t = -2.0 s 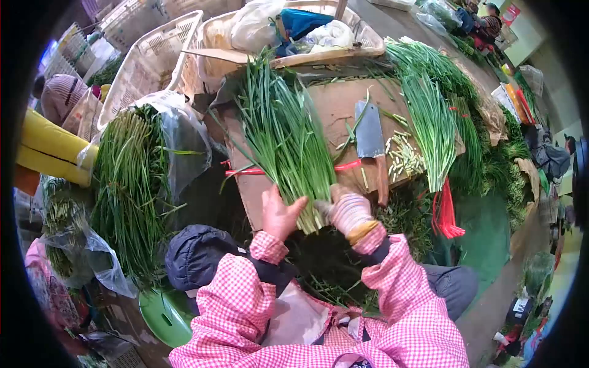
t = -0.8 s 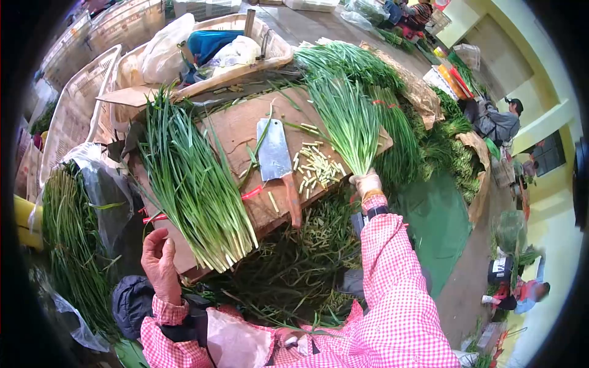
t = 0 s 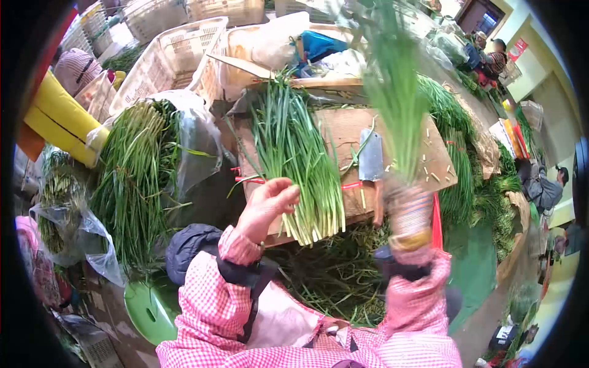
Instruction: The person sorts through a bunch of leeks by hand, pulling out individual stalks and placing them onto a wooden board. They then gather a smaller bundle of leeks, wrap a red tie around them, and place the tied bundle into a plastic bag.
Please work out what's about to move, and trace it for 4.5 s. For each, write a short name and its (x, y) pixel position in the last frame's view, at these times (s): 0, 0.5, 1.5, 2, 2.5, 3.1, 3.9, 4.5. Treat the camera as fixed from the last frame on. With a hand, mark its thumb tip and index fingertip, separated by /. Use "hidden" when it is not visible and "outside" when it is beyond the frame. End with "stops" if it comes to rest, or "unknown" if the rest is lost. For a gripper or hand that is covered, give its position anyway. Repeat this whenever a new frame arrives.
small bunch of trimmed leeks: (398, 92) (301, 152) (303, 156) hidden hidden hidden hidden hidden
left hand: (295, 189)/(294, 186) (308, 185)/(280, 177) (300, 192)/(267, 183) (293, 199)/(280, 181) (288, 195)/(272, 180) (285, 195)/(268, 205) (152, 134)/(120, 128) (158, 140)/(140, 124)
right hand: (386, 178)/(387, 172) (305, 229)/(325, 204) (311, 228)/(324, 229) (326, 213)/(338, 211) (297, 261)/(295, 256) (289, 282)/(290, 277) (259, 282)/(255, 280) (253, 277)/(252, 276)

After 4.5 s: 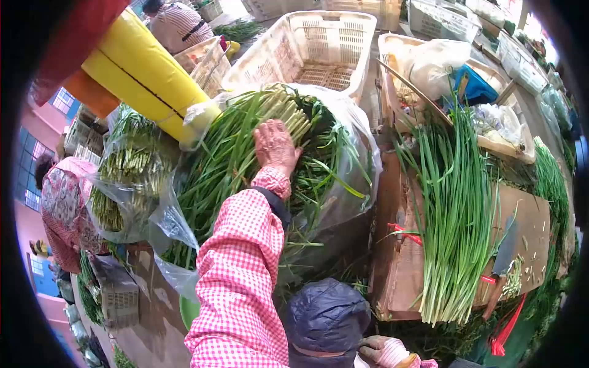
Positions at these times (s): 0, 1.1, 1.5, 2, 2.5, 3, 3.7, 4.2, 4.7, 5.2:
bunch of untrimmed leeks: hidden hidden hidden hidden (243, 155) (224, 163) (214, 174) (237, 180) (209, 182) (216, 186)
left hand: (296, 149)/(274, 120) (265, 144)/(256, 119) (289, 174)/(285, 153) (280, 116)/(251, 92) (298, 157)/(282, 127) (289, 164)/(269, 126) (285, 188)/(295, 167) (293, 177)/(304, 172) (308, 204)/(320, 207) (301, 165)/(308, 173)
right hand: (366, 350)/(363, 346) (336, 219)/(330, 192) (286, 135)/(295, 128) (294, 142)/(304, 137) (314, 164)/(310, 156) (302, 152)/(275, 111) (268, 150)/(268, 137) (284, 167)/(268, 136) (255, 149)/(253, 133) (262, 166)/(239, 132)

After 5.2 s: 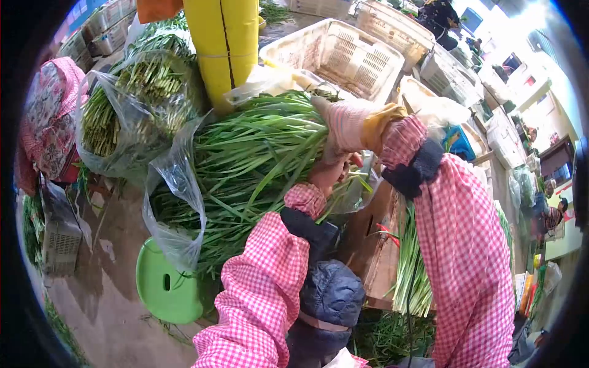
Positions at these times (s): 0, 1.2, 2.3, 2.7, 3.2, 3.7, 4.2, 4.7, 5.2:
bunch of untrimmed leeks: (267, 143) hidden (266, 140) (268, 148) (306, 47) (567, 245) (522, 333) (496, 366) outside

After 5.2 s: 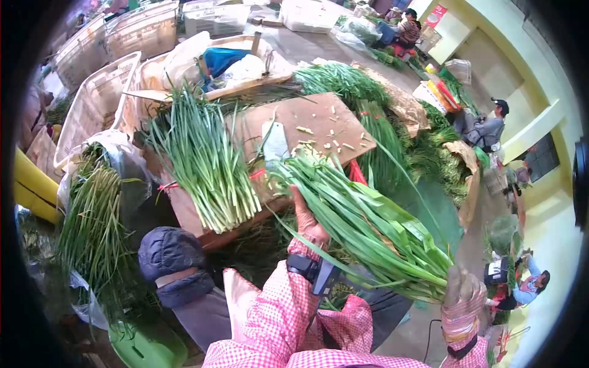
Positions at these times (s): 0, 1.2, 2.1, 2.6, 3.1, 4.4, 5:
bunch of untrimmed leeks: (364, 221) (259, 230) (217, 314) (142, 332) outside (136, 333) (149, 321)
left hand: (290, 188)/(318, 177) (261, 220)/(256, 184) (134, 335)/(119, 292) unknown
right hand: (453, 280)/(455, 267) (352, 321)/(385, 232) (281, 317)/(262, 272) (270, 275)/(270, 275) (148, 320)/(140, 288) (174, 273)/(171, 273) (211, 311)/(197, 286)

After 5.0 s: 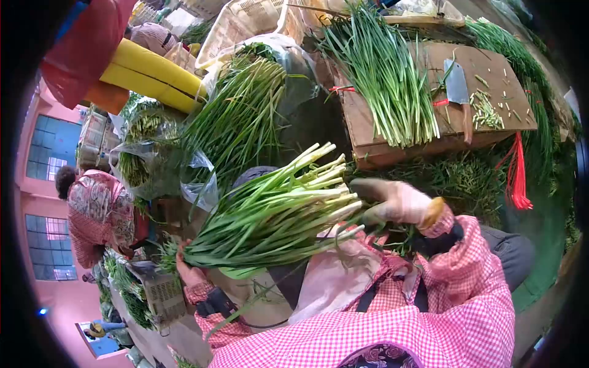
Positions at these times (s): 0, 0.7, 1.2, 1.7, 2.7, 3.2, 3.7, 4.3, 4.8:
bunch of untrimmed leeks: (267, 216) (262, 209) (267, 212) (268, 209) (269, 205) (266, 200) (271, 198) (275, 213) (276, 221)
left hand: (178, 250)/(182, 243) (207, 257)/(214, 248) (210, 259)/(216, 249) (218, 254)/(223, 244) (214, 254)/(222, 243) (218, 256)/(225, 245) (218, 256)/(225, 245) (198, 252)/(203, 246) (195, 251)/(199, 248)
right hand: (366, 217)/(357, 187) (333, 198)/(326, 187) (409, 202)/(406, 199) (329, 209)/(317, 173) (443, 199)/(444, 170) (402, 194)/(390, 191) (409, 239)/(404, 203) (409, 214)/(407, 191) (370, 228)/(367, 226)

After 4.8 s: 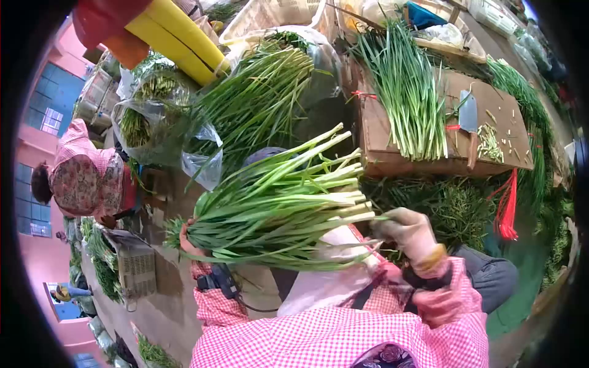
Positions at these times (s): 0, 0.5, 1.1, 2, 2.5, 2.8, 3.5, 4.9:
bunch of untrimmed leeks: (274, 210) (269, 215) (270, 215) (277, 222) (270, 223) (273, 228) (276, 230) (262, 237)
left hand: (184, 226)/(189, 223) (176, 228)/(182, 224) (175, 231)/(176, 219) (178, 230)/(179, 228) (177, 227)/(179, 227) (180, 230)/(182, 234) (181, 227)/(184, 228) (164, 223)/(166, 215)
right hand: (380, 226)/(376, 224) (316, 214)/(325, 207) (335, 206)/(347, 195) (414, 193)/(420, 179) (335, 204)/(334, 196) (415, 220)/(420, 208) (368, 174)/(359, 149) (317, 202)/(307, 194)

